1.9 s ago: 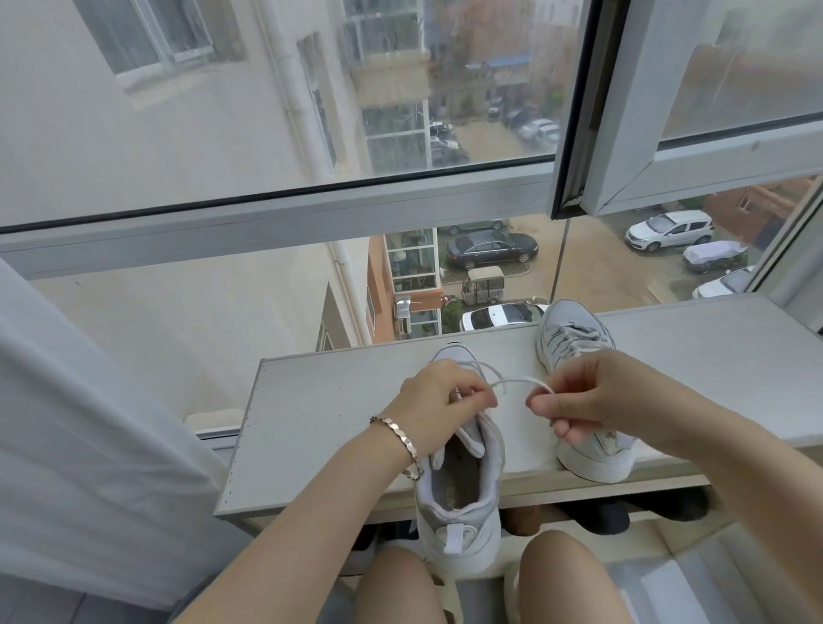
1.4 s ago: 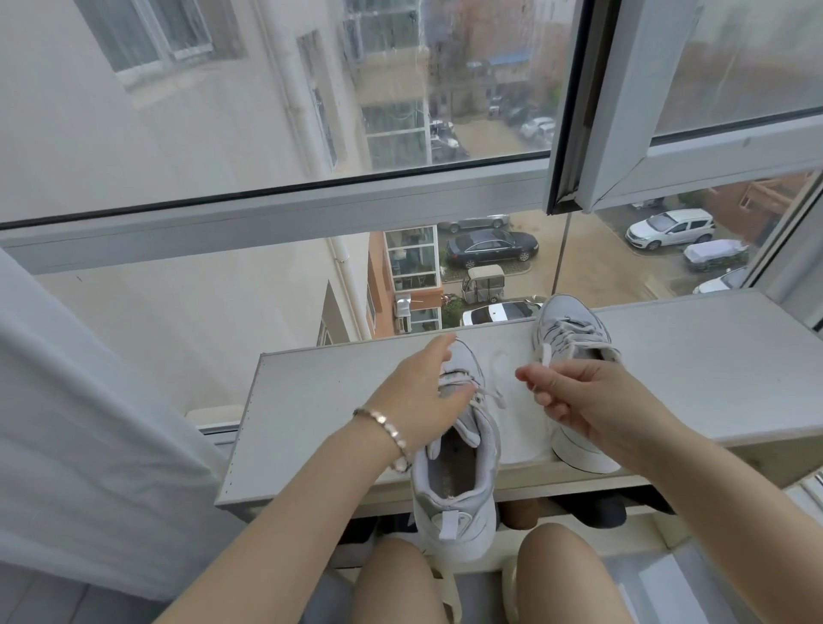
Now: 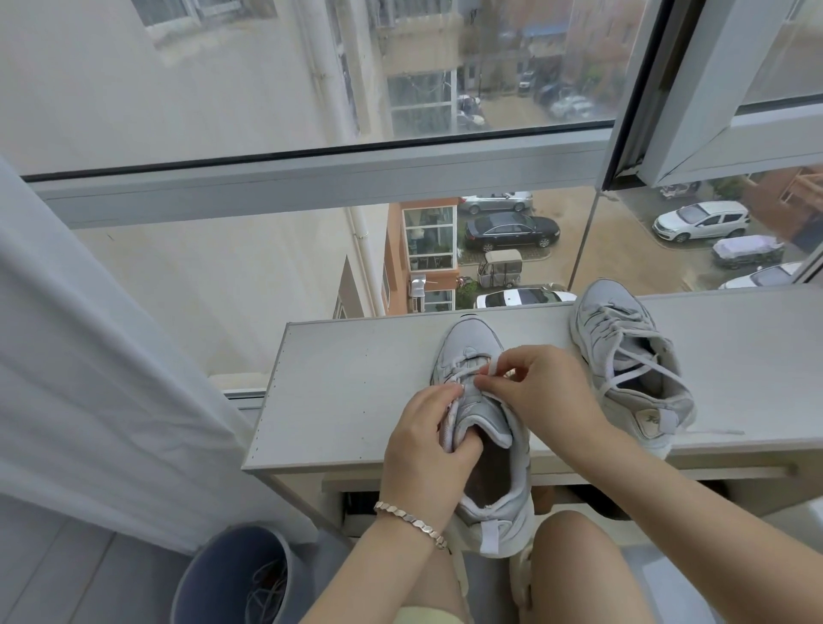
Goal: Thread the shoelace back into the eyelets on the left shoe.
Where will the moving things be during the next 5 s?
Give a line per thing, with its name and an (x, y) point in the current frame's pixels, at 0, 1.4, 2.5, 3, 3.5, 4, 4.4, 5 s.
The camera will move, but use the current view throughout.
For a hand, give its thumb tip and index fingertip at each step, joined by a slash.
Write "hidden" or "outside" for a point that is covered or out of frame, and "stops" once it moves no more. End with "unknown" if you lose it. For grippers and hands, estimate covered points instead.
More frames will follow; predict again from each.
white sneaker: (481, 437) (494, 442) (499, 440) (492, 434) (494, 436) (493, 436) stops
white shoelace: (471, 372) (479, 376) (464, 368) (473, 367) (471, 380) (445, 378) (434, 397) (430, 374)
left hand: (471, 425)/(467, 381) (472, 378)/(480, 374) (413, 342)/(425, 350) (441, 364)/(440, 351) (467, 388)/(465, 404) (392, 377)/(402, 392) (384, 372)/(385, 394) (376, 310)/(390, 310)
right hand: (472, 373)/(481, 385) (513, 402)/(483, 375) (513, 399)/(500, 376) (511, 411)/(506, 380) (507, 410)/(517, 401) (513, 411)/(522, 404) (505, 417)/(502, 390) (446, 397)/(454, 427)

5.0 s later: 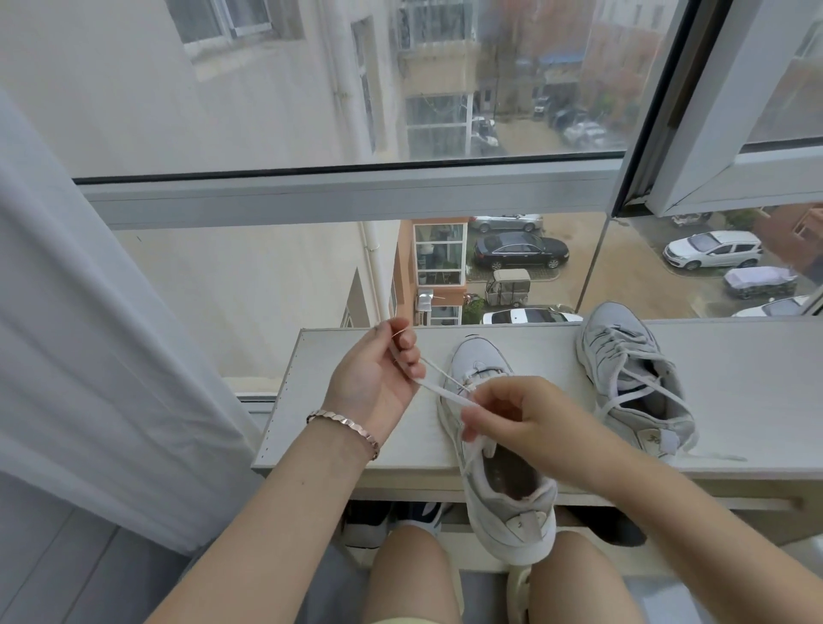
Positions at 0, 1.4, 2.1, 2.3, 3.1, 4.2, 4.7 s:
white sneaker: (496, 450) (496, 450) (499, 449) (501, 448) (511, 452) (515, 456) (520, 457)
white shoelace: (440, 383) (458, 368) (457, 388) (460, 387) (472, 392) (472, 409) (466, 400)
left hand: (391, 321)/(405, 321) (486, 383)/(486, 388) (462, 398)/(466, 399) (463, 396)/(469, 396) (475, 397)/(484, 394) (481, 427)/(493, 413) (527, 456)/(501, 407)
right hand: (455, 406)/(461, 435) (453, 357)/(453, 367) (514, 421)/(495, 416) (520, 421)/(501, 417) (520, 421)/(493, 414) (494, 452)/(487, 426) (474, 418)/(521, 415)

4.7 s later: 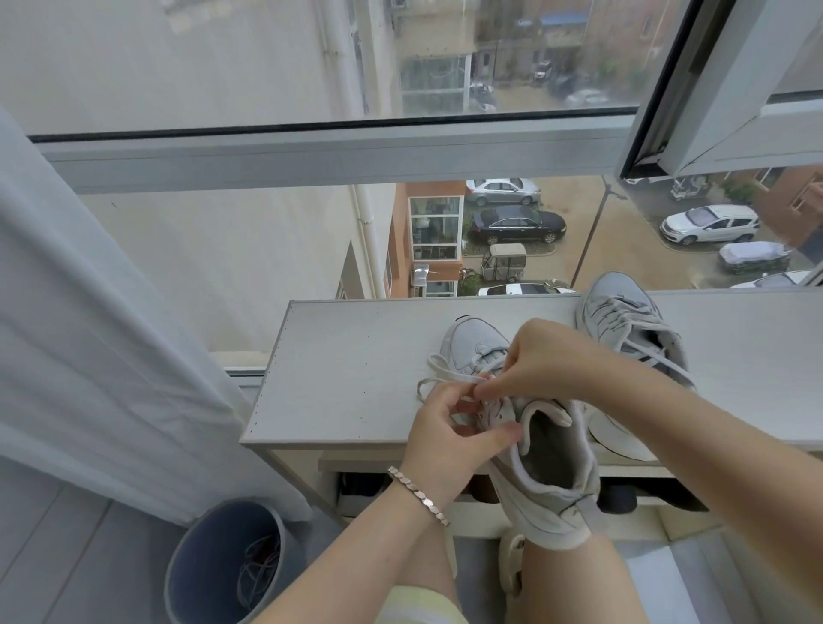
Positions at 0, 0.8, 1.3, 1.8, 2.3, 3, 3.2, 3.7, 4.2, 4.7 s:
white sneaker: (521, 434) (525, 434) (506, 405) (477, 392) (472, 396) (465, 408) (465, 410) (469, 411) (479, 411) (479, 411)
white shoelace: (463, 374) (479, 370) (518, 345) (497, 354) (455, 338) (471, 368) (474, 368) (513, 346) (566, 336) (512, 360)
left hand: (527, 432)/(500, 382) (533, 424)/(507, 371) (473, 375)/(473, 348) (435, 358)/(430, 394) (440, 351)/(441, 388) (429, 365)/(431, 390) (429, 365)/(423, 377) (440, 365)/(453, 383) (601, 383)/(589, 346) (531, 296)/(548, 312)
right hand: (472, 393)/(522, 389) (508, 373)/(527, 383) (578, 319)/(570, 350) (600, 358)/(614, 374) (460, 329)/(465, 348) (480, 366)/(516, 394) (491, 374)/(507, 403) (682, 243)/(661, 281) (590, 257)/(568, 257) (511, 368)/(501, 366)

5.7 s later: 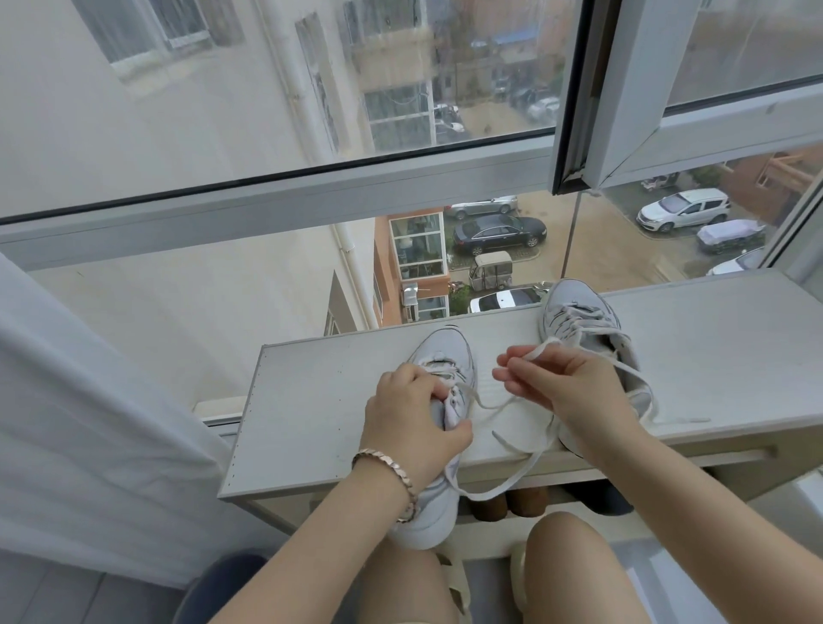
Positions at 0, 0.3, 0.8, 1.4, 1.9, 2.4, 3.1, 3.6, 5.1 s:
white shoelace: (489, 401) (472, 403) (469, 401) (466, 401) (464, 403) (468, 406) (444, 392) (451, 383) (450, 367)
left hand: (471, 416)/(451, 390) (467, 443)/(460, 406) (467, 463)/(465, 424) (459, 458)/(457, 422) (460, 456)/(457, 418) (464, 455)/(457, 415) (464, 453)/(457, 422) (464, 406)/(450, 391) (405, 411)/(403, 374)
right hand: (506, 365)/(505, 358) (483, 398)/(485, 397) (474, 404)/(478, 403) (463, 413)/(469, 420) (463, 413)/(467, 408) (470, 423)/(480, 418) (451, 408)/(442, 412) (526, 335)/(522, 353) (530, 356)/(494, 326)

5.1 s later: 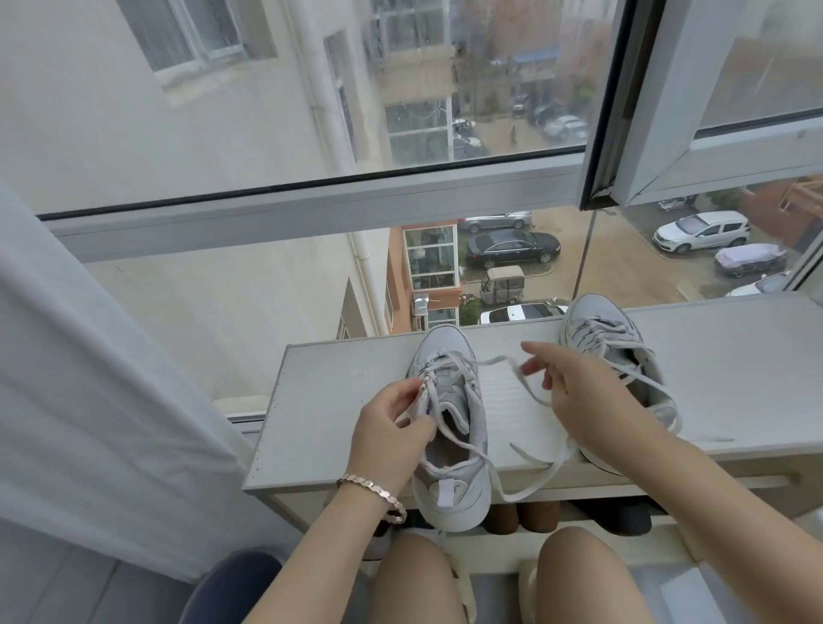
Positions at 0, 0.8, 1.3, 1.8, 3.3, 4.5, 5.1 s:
white sneaker: (449, 428) (474, 463) (483, 462) (483, 462) (483, 460) (459, 415) (465, 419)
white shoelace: (475, 373) (466, 428) (471, 428) (470, 430) (468, 428) (471, 379) (456, 382)
left hand: (429, 414)/(428, 378) (448, 442)/(460, 423) (456, 432)/(459, 420) (455, 433)/(457, 420) (459, 431)/(458, 421) (429, 377)/(429, 382) (442, 384)/(447, 399)
right hand: (555, 366)/(519, 335) (455, 400)/(447, 399) (472, 404)/(460, 409) (470, 406)/(457, 415) (462, 409)/(444, 400) (519, 359)/(528, 378) (459, 416)/(467, 430)

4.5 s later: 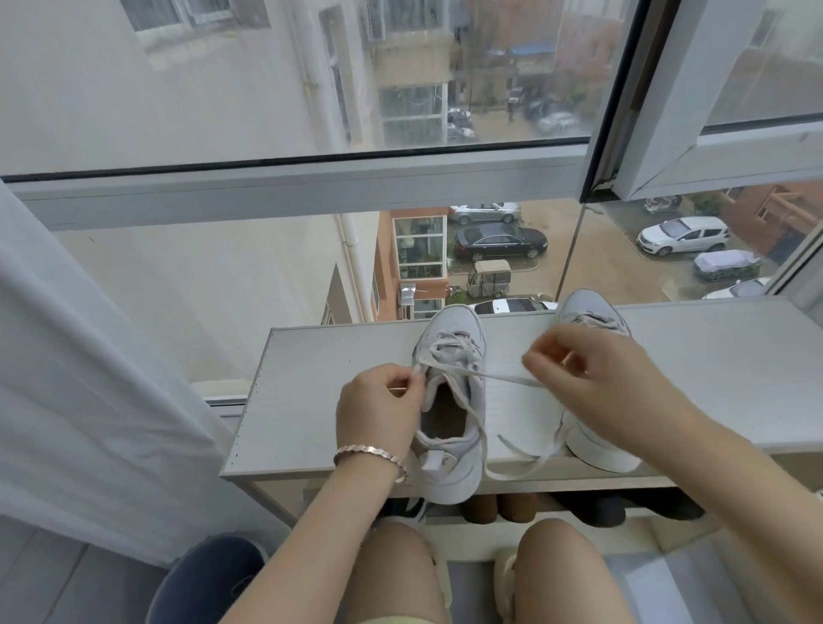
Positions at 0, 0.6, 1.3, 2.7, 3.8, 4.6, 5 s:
white sneaker: (449, 405) (455, 409) (445, 431) (447, 432) (457, 435) stops
white shoelace: (465, 369) (449, 372) (458, 385) (485, 386) (479, 392) stops
left hand: (419, 366)/(420, 371) (433, 373)/(437, 389) (413, 393)/(419, 399) (490, 405)/(460, 391) (488, 447)/(480, 402) stops
right hand: (515, 351)/(524, 371) (451, 407)/(458, 421) (462, 361)/(468, 392) (512, 367)/(509, 367) (482, 404)/(478, 405) stops

